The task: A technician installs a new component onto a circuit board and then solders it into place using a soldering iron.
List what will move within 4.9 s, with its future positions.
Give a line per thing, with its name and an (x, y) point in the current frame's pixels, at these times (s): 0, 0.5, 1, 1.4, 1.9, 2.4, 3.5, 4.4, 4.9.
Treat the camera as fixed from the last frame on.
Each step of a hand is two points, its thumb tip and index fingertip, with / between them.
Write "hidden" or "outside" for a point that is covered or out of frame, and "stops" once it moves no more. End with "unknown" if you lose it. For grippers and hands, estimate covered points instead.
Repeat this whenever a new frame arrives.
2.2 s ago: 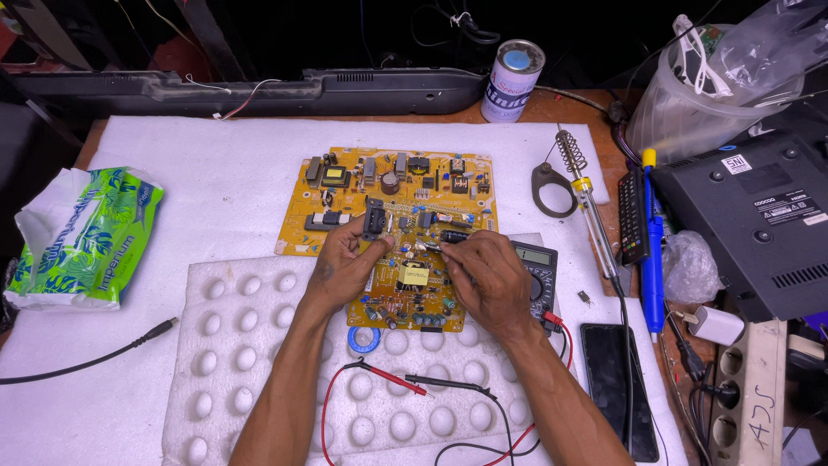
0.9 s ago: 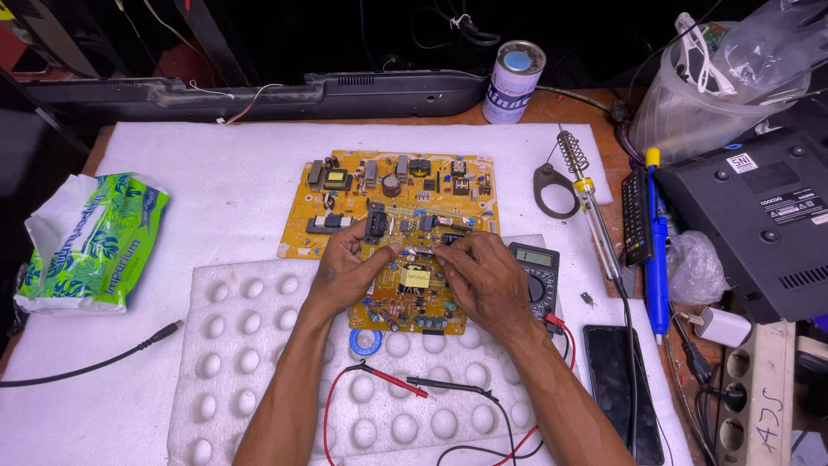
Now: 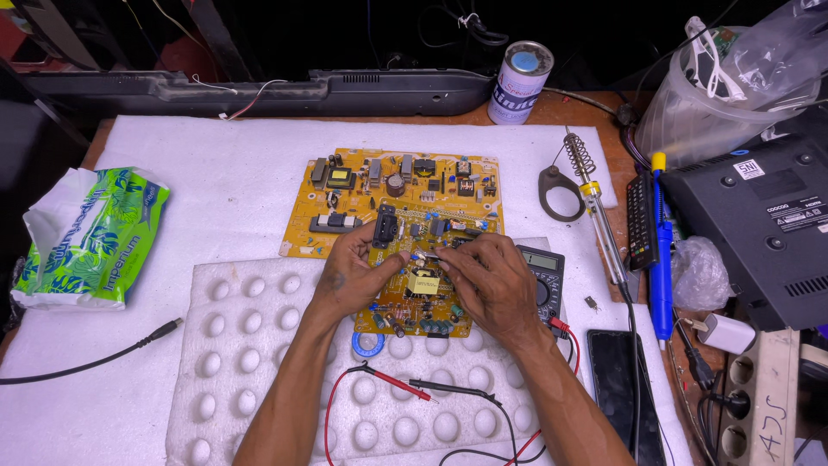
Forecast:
left hand: (410, 252)/(411, 241) (412, 251)/(415, 236) (412, 250)/(416, 238) (411, 250)/(413, 241) (412, 250)/(415, 234) (414, 251)/(417, 237) (436, 285)/(421, 251) (422, 273)/(402, 269) (424, 268)/(409, 266)
right hand: (449, 264)/(435, 250) (448, 261)/(436, 250) (447, 262)/(435, 251) (447, 261)/(434, 250) (445, 264)/(436, 252) (446, 265)/(431, 249) (451, 283)/(442, 269) (452, 283)/(511, 202) (453, 279)/(494, 214)

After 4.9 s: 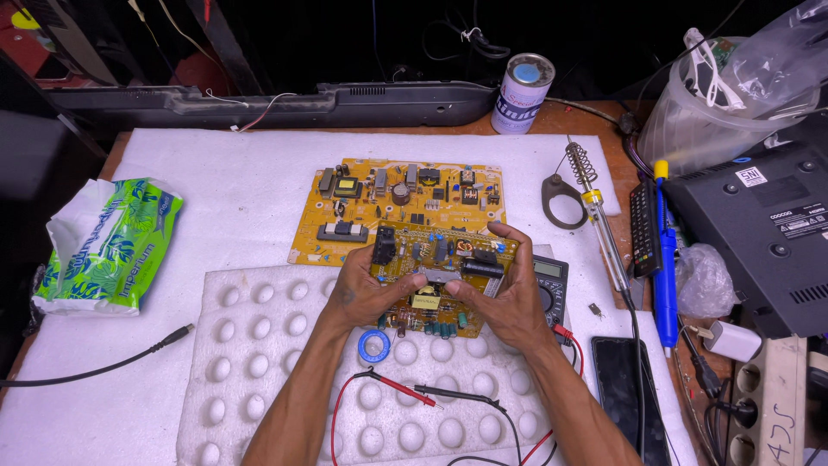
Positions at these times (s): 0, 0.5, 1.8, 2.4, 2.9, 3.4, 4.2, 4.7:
small yellow circuit board with green underside: (435, 281) (432, 281) (435, 282) (452, 267) (463, 249) (447, 249) (448, 239) (443, 245)
left hand: (429, 274)/(414, 272) (428, 283)/(413, 272) (428, 283)/(413, 264) (432, 271)/(420, 255) (437, 263)/(436, 242) (420, 247)/(421, 249) (417, 275)/(432, 254) (436, 308)/(428, 256)
right hand: (457, 285)/(498, 222) (456, 285)/(494, 227) (455, 285)/(493, 234) (457, 313)/(473, 296) (443, 290)/(435, 286) (422, 296)/(407, 285) (464, 290)/(454, 279) (458, 287)/(453, 278)

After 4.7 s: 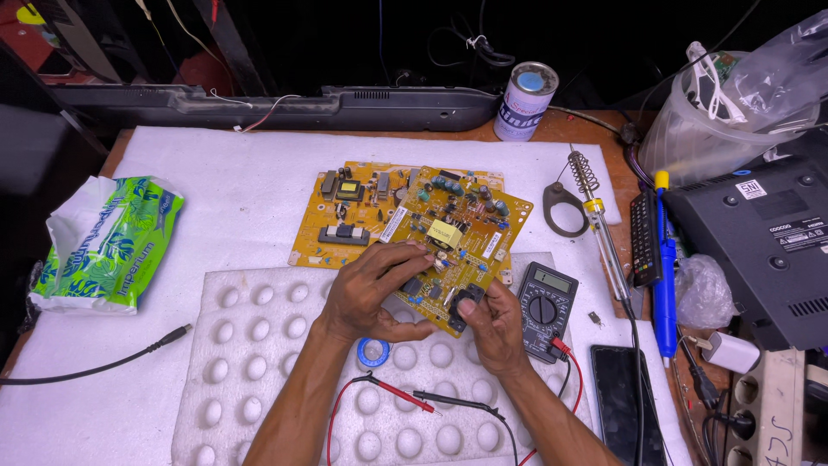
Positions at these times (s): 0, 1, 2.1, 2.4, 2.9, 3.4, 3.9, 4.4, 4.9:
small yellow circuit board with green underside: (448, 250) (444, 245) (451, 245) (451, 251) (384, 206) stops
left hand: (439, 313)/(432, 261) (424, 271)/(413, 268) (444, 294)/(432, 251) (414, 269)/(428, 247) (369, 228)/(368, 223) (369, 213)/(375, 218) (368, 212)/(372, 217) stops
right hand: (461, 293)/(456, 283) (453, 316)/(445, 287) (477, 280)/(461, 272) (476, 291)/(463, 285) (492, 281)/(474, 274) (507, 265)/(476, 265) (522, 259)/(484, 254) (517, 262)/(480, 243) (519, 263)/(479, 256)

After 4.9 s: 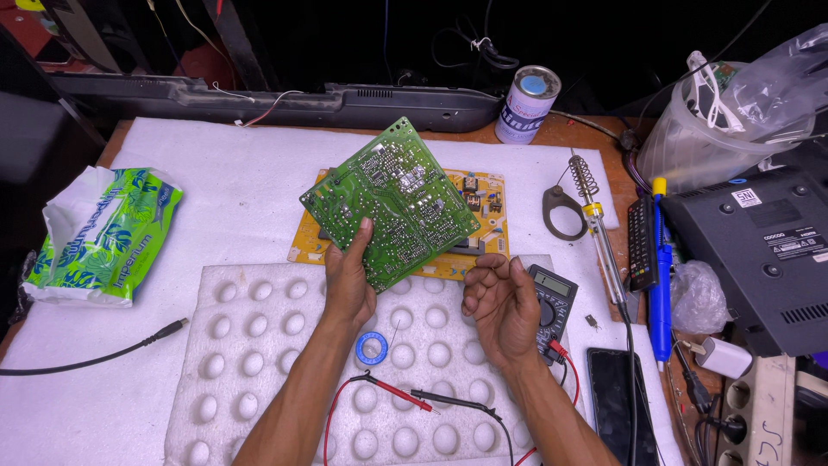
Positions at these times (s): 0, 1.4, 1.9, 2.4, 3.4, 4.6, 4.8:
small yellow circuit board with green underside: (391, 207) (387, 206) (425, 247) (438, 258) (324, 191) (285, 304) (288, 304)
left hand: (368, 209)/(370, 212) (376, 222)/(374, 222) (401, 262)/(398, 259) (411, 274)/(415, 275) (282, 206)/(303, 190) (309, 266)/(323, 234) (308, 266)/(324, 236)

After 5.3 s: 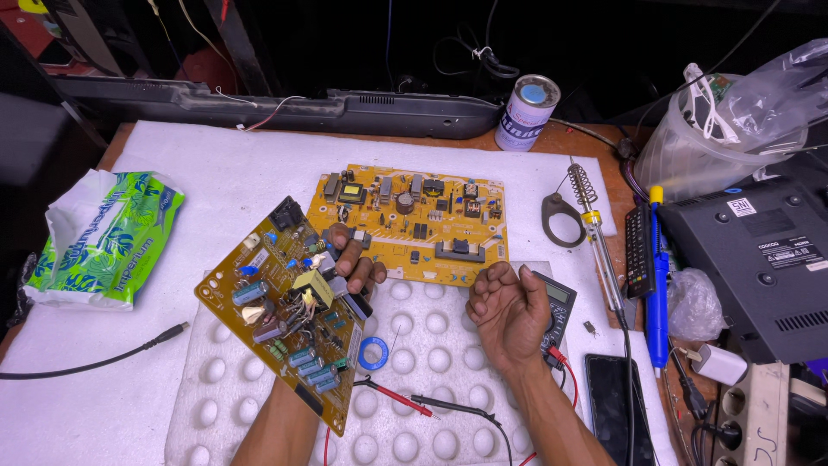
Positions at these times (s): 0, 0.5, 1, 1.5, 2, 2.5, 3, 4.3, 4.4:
small yellow circuit board with green underside: (290, 308) (277, 316) (282, 310) (298, 309) (294, 310) (294, 308) (292, 308) (427, 269) (428, 274)
left hand: (309, 272)/(327, 241) (318, 246)/(316, 241) (317, 248)/(332, 236) (318, 254)/(353, 246) (321, 246)/(351, 246) (308, 249)/(362, 230) (312, 251)/(372, 217) (410, 267)/(399, 242) (413, 277)/(404, 253)
right hand: (527, 270)/(493, 272) (513, 281)/(492, 269) (517, 276)/(495, 265) (516, 277)/(496, 270) (517, 277)/(494, 271) (515, 276)/(493, 270) (518, 277)/(496, 270) (460, 287)/(493, 243) (459, 287)/(491, 247)

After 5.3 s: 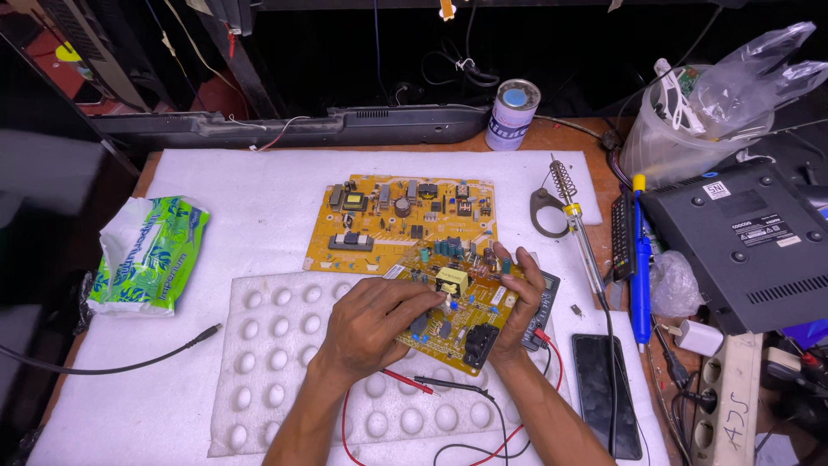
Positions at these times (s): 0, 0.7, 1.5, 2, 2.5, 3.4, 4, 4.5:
small yellow circuit board with green underside: (446, 306) (450, 305) (433, 268) (442, 268) stops
left hand: (412, 311)/(439, 294) (432, 308)/(434, 311) (424, 278)/(430, 274) (443, 307)/(440, 280) (442, 295)/(437, 280) (433, 293)/(426, 283) stops
right hand: (468, 298)/(502, 285) (474, 298)/(502, 308) (485, 293)/(465, 254) (480, 275)/(464, 269) (482, 281)/(468, 267) (467, 292)/(454, 276) (463, 289)/(450, 292) (467, 281)/(455, 293)

